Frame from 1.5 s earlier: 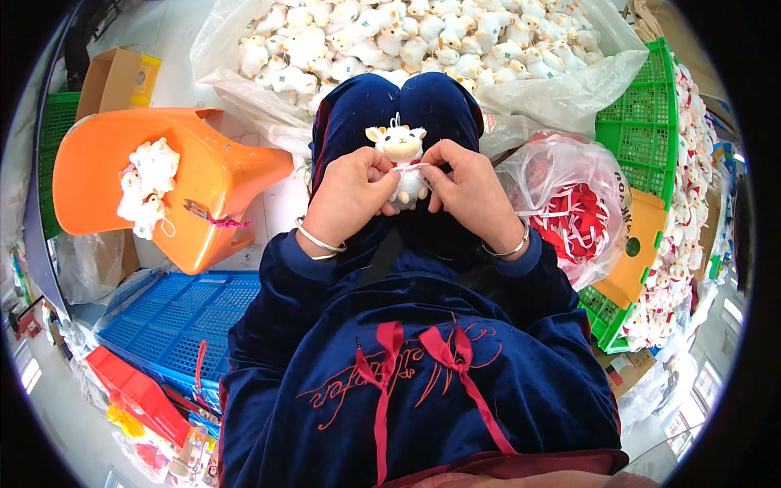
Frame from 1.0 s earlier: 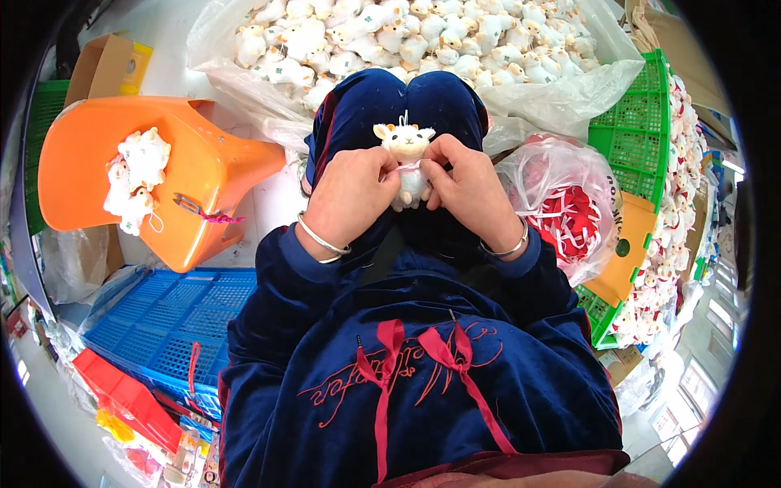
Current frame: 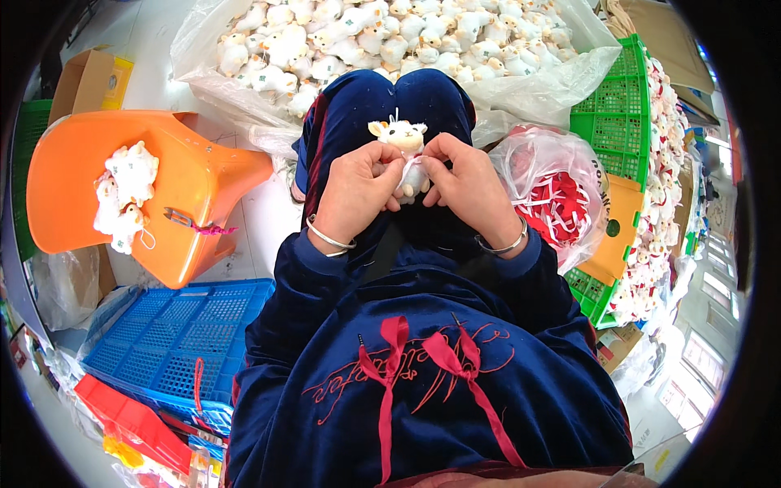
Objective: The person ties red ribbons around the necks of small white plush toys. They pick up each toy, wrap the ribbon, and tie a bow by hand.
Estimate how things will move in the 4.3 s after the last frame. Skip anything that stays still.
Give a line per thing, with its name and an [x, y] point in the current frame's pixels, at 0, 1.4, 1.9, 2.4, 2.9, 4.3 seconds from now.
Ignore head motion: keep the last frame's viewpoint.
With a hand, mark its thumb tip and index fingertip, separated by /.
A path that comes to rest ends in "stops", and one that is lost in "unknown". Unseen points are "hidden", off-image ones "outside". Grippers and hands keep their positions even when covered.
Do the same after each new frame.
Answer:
left hand: [402, 158]/[403, 169] [390, 167]/[392, 173] [392, 156]/[395, 168] [396, 166]/[396, 172] [396, 168]/[393, 174] [391, 163]/[393, 177]

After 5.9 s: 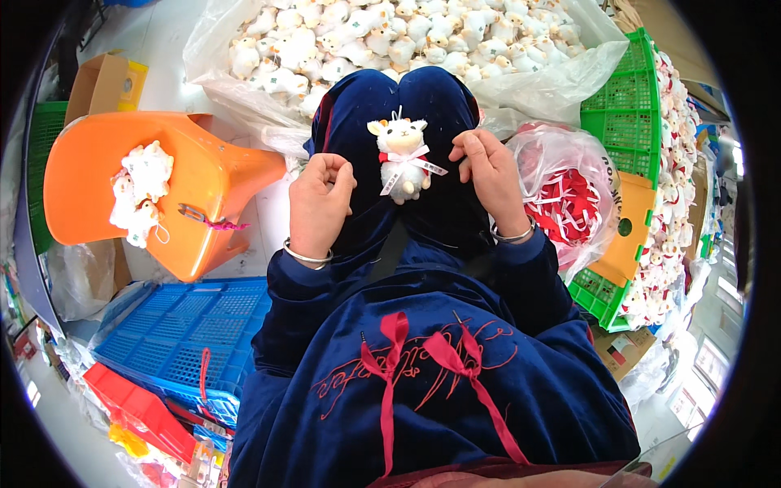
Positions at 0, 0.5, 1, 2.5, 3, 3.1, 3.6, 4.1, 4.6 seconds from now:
white plush toy with ribbon bow: [402, 157] [396, 152] [424, 131] hidden hidden hidden hidden hidden hidden
white plush toy with orange horns: [124, 189] [124, 189] [124, 189] [124, 189] [129, 199] [137, 191] [137, 199] [105, 245] [390, 217]
white plush toy with hanging loop: [139, 223] [139, 223] [139, 223] [139, 223] [139, 223] [139, 223] [150, 213] [122, 241] [398, 269]
left hand: [357, 170]/[355, 171] [385, 155]/[380, 160] [350, 132]/[353, 139] [258, 163]/[264, 167] [141, 211]/[119, 215] [152, 205]/[121, 207] [152, 201]/[132, 209] [116, 239]/[106, 249] [365, 231]/[385, 186]
right hand: [462, 138]/[452, 146] [393, 190]/[417, 153] [426, 163]/[438, 123] [422, 113]/[425, 118] [420, 110]/[423, 115] [419, 109]/[422, 113] [411, 109]/[416, 116] [413, 114]/[417, 120] [425, 133]/[421, 133]

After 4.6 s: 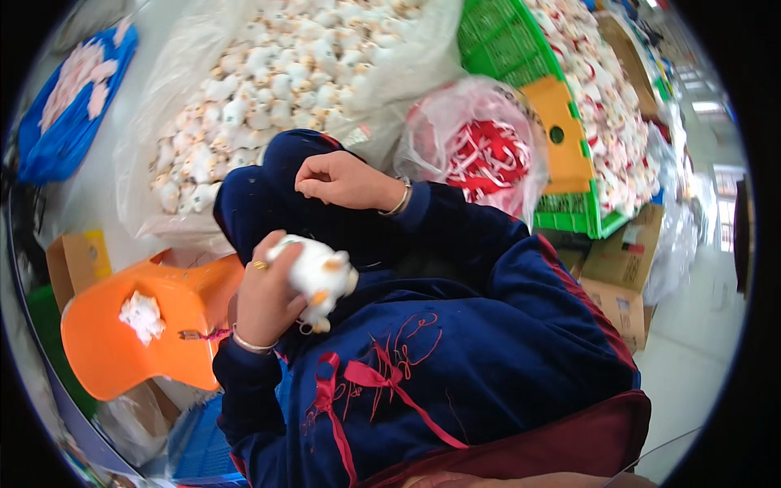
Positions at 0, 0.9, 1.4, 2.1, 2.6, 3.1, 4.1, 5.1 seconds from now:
white plush toy with orange horns: [317, 270] [352, 243] [353, 250] [304, 188] [296, 185] [297, 192] [278, 198] [278, 198]
white plush toy with hanging loop: [314, 316] [286, 244] stops
bunch of red ribbons with white ties: hidden [517, 138] [566, 105] [335, 302] [330, 289] [322, 300] [332, 279] [332, 279]
single red ribbon with white ties: hidden hidden hidden hidden hidden hidden [305, 248] [207, 190]
left hand: [306, 290]/[298, 249] [300, 241]/[306, 227] [327, 278]/[335, 226] [292, 200]/[284, 156] [281, 192]/[291, 154] [263, 186]/[281, 160] [267, 249]/[278, 246] [225, 203]/[207, 175]
right hand: [307, 188]/[306, 189] [526, 142]/[521, 131] [583, 118]/[575, 97] [385, 289]/[354, 274] [353, 206]/[350, 192] [343, 299]/[334, 290] [325, 226]/[321, 233] [220, 172]/[225, 159]

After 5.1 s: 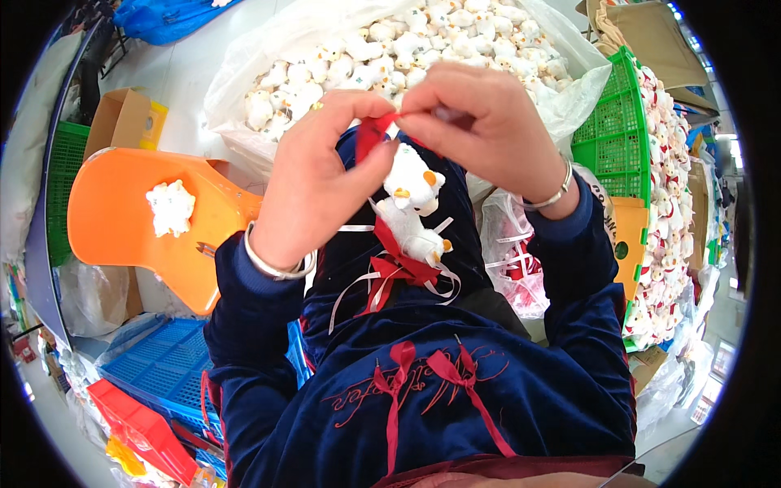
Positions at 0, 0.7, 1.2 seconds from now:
single red ribbon with white ties: [375, 129] [388, 136] [405, 167]
left hand: [380, 151]/[378, 115] [377, 138]/[384, 126] [382, 184]/[394, 171]
right hand: [409, 122]/[414, 114] [411, 144]/[410, 134] [426, 171]/[425, 165]

